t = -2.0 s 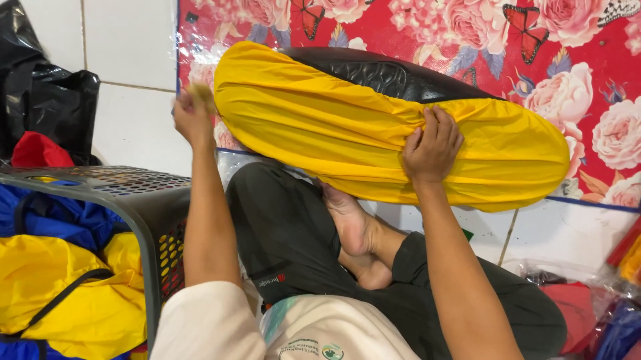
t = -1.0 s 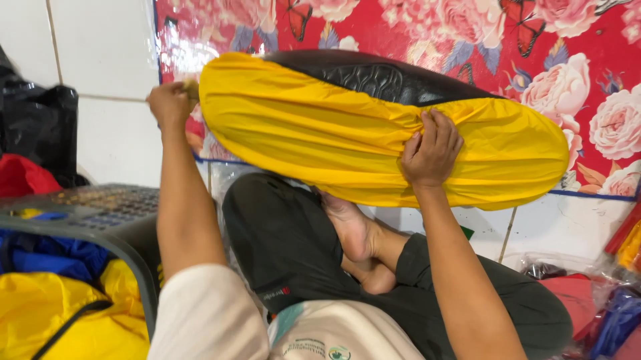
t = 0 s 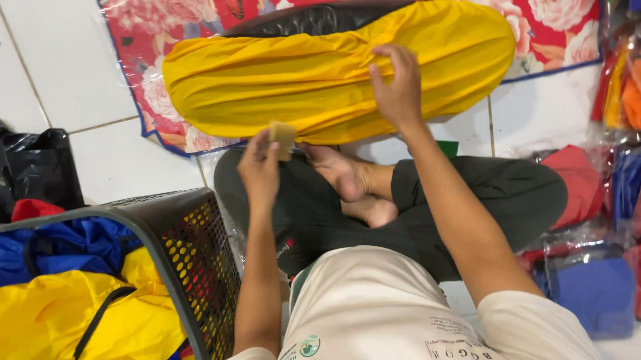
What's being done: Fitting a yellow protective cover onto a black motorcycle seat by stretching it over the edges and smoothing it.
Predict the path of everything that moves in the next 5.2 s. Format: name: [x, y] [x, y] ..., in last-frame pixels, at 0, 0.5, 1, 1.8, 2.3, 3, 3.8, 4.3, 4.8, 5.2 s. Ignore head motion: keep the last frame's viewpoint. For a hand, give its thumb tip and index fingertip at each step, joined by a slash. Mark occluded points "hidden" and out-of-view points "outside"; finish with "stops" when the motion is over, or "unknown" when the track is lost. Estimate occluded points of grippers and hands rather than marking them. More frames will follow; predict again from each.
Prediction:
yellow seat cover: [335, 78] [353, 82] [355, 69] [335, 58] [333, 69] [342, 72] stops
small tan tape loop: [281, 139] [394, 144] [399, 144] [332, 68] [495, 64] [495, 66] [394, 102] [421, 86] [495, 77] [507, 85]
left hand: [274, 144]/[269, 131] [319, 56]/[324, 46] [300, 8]/[299, 3] [293, 3]/[297, 9] [284, 12]/[285, 18] [304, 42]/[300, 20] [338, 101]/[347, 95] [324, 85]/[334, 81] [318, 83]/[328, 81] [319, 85]/[326, 81]
right hand: [373, 63]/[374, 53] [399, 150]/[403, 137] [406, 149]/[407, 137] [335, 78]/[339, 57] [497, 69]/[514, 59] [485, 77]/[504, 64] [410, 102]/[403, 102] [424, 95]/[422, 90] [498, 91]/[497, 85] [512, 88]/[523, 82]

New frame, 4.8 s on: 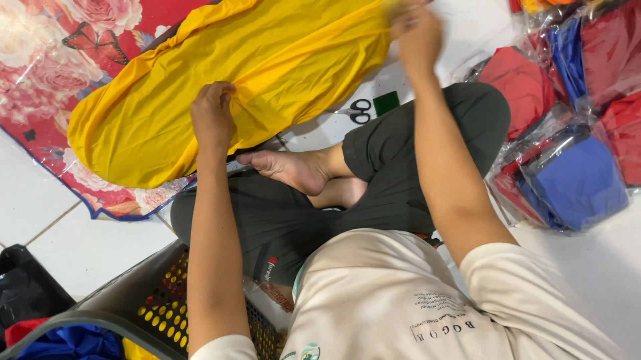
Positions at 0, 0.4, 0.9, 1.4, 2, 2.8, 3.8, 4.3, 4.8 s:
small tan tape loop: [395, 10] [407, 14] [273, 122] [358, 105] [352, 95] [387, 92] hidden hidden [421, 60]
left hand: [224, 94]/[232, 88] [225, 96]/[230, 89] [268, 137]/[267, 132] [265, 114]/[280, 97] [263, 99]/[258, 86] [240, 159]/[245, 154] [136, 181]/[155, 170] [144, 166]/[156, 160] [98, 187]/[129, 167]
right hand: [404, 24]/[399, 18] [413, 15]/[421, 5] [281, 126]/[278, 117] [364, 106]/[355, 101] [359, 95]/[358, 93] [403, 90]/[391, 88] [397, 29]/[390, 22] [388, 43]/[382, 35] [431, 12]/[419, 9]

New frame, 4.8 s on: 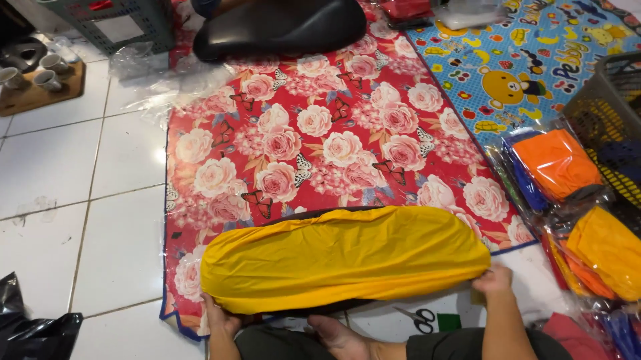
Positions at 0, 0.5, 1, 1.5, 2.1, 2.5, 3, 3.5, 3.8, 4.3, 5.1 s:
yellow seat cover: [344, 258] [299, 259] [290, 283] [302, 192] [328, 238] [327, 240] [340, 239] [359, 190] [359, 247] [384, 249] [351, 245]
left hand: [200, 291]/[223, 286] [198, 295]/[221, 287] [179, 278]/[191, 265] [48, 255]/[108, 202] [151, 264]/[149, 263] [189, 274]/[186, 254] [207, 263]/[200, 231] [212, 255]/[203, 235] [218, 265]/[211, 253] [211, 291]/[232, 279] [200, 251]/[183, 240]
right hand: [490, 262]/[480, 258] [383, 217]/[379, 220] [395, 252]/[383, 253] [578, 203]/[553, 199] [528, 198]/[499, 206] [486, 235]/[473, 211] [505, 215]/[517, 228] [515, 197]/[533, 191] [514, 204]/[520, 207] [535, 196]/[545, 208] [504, 210]/[511, 215]

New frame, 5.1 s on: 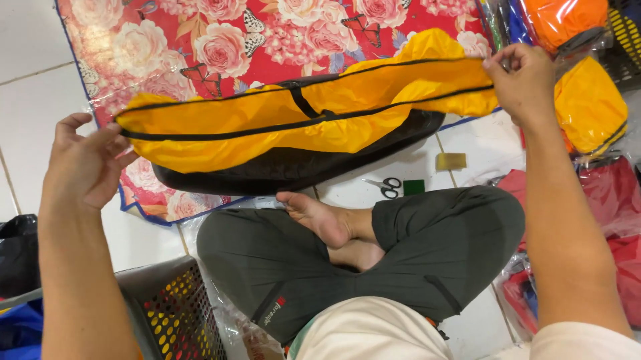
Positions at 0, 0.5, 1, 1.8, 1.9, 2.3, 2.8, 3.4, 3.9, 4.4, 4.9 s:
yellow seat cover: [306, 115] [300, 123] outside [294, 86] [297, 70] [298, 89] [293, 100] [303, 95] [302, 108] [305, 110] [308, 107]
left hand: [117, 133]/[88, 120] [119, 123]/[122, 117] [38, 118]/[42, 123] [60, 128]/[37, 119] [92, 132]/[74, 121] [141, 145]/[135, 141] [162, 166]/[153, 150] [158, 153]/[151, 148] [164, 168]/[157, 165] [166, 170]/[161, 162] [160, 173]/[151, 164]
right hand: [488, 61]/[494, 67] [468, 78]/[468, 75] [529, 60]/[521, 43] [512, 46]/[518, 35] [496, 65]/[503, 52] [440, 112]/[437, 108] [429, 117]/[429, 113] [447, 115]/[455, 109] [434, 127]/[441, 118] [435, 128]/[444, 122] [431, 125]/[438, 123]

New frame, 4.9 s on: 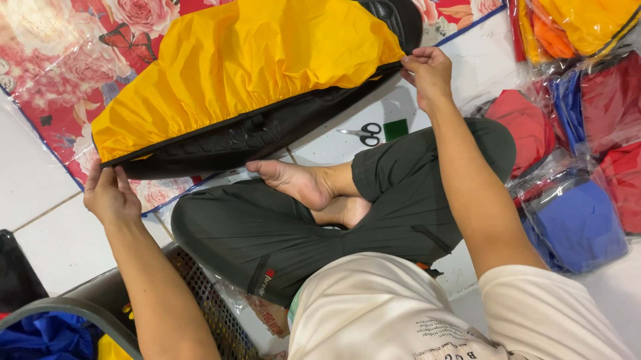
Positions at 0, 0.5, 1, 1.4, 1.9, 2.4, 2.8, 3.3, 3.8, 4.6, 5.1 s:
yellow seat cover: [255, 62] [245, 65] [241, 65] [240, 65] [235, 70] [243, 68] [249, 68] [238, 74] [223, 79] [230, 75] [232, 73]
small tan tape loop: [427, 93] [427, 93] [427, 93] [427, 93] [427, 93] [427, 93] [428, 88] [426, 78] [338, 65] outside [391, 65]
left hand: [111, 170]/[99, 161] [266, 151]/[274, 136] [331, 111]/[335, 87] [327, 102]/[337, 78] [328, 107]/[342, 81] [336, 107]/[350, 86] [350, 86]/[359, 78] [352, 106]/[362, 82] [353, 110]/[365, 83] [359, 108]/[366, 85] [362, 86]/[366, 90]
right hand: [404, 58]/[412, 54] [393, 61]/[399, 52] [357, 68]/[339, 63] [332, 51]/[327, 51] [346, 31]/[334, 27] outside [431, 95]/[430, 74] [434, 75]/[436, 73] [350, 56]/[343, 54] [414, 3]/outside [399, 54]/[398, 42]

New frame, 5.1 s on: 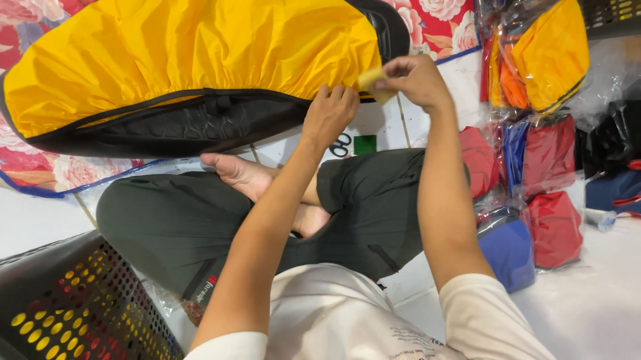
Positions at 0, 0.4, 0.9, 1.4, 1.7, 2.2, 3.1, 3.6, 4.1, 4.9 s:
yellow seat cover: [200, 52] [202, 54] [197, 54] [187, 55] [190, 56] [189, 63] [162, 64] [174, 68] [166, 61] [170, 66]
small tan tape loop: [376, 84] [400, 46] [309, 89] [297, 63] outside outside [308, 52] outside outside [257, 72]
left hand: [342, 97]/[345, 101] [344, 108]/[354, 99] [287, 110]/[300, 100] [286, 113]/[289, 94] [288, 115]/[289, 97] [292, 118]/[292, 97] [251, 108]/[254, 89] [246, 112]/[244, 96] [247, 113]/[247, 95] [251, 114]/[251, 107]
right hand: [383, 73]/[385, 60] [399, 48]/[404, 37] [315, 90]/[314, 77] [308, 63]/[306, 51] outside outside [317, 47]/[318, 34] outside outside [269, 59]/[276, 48]

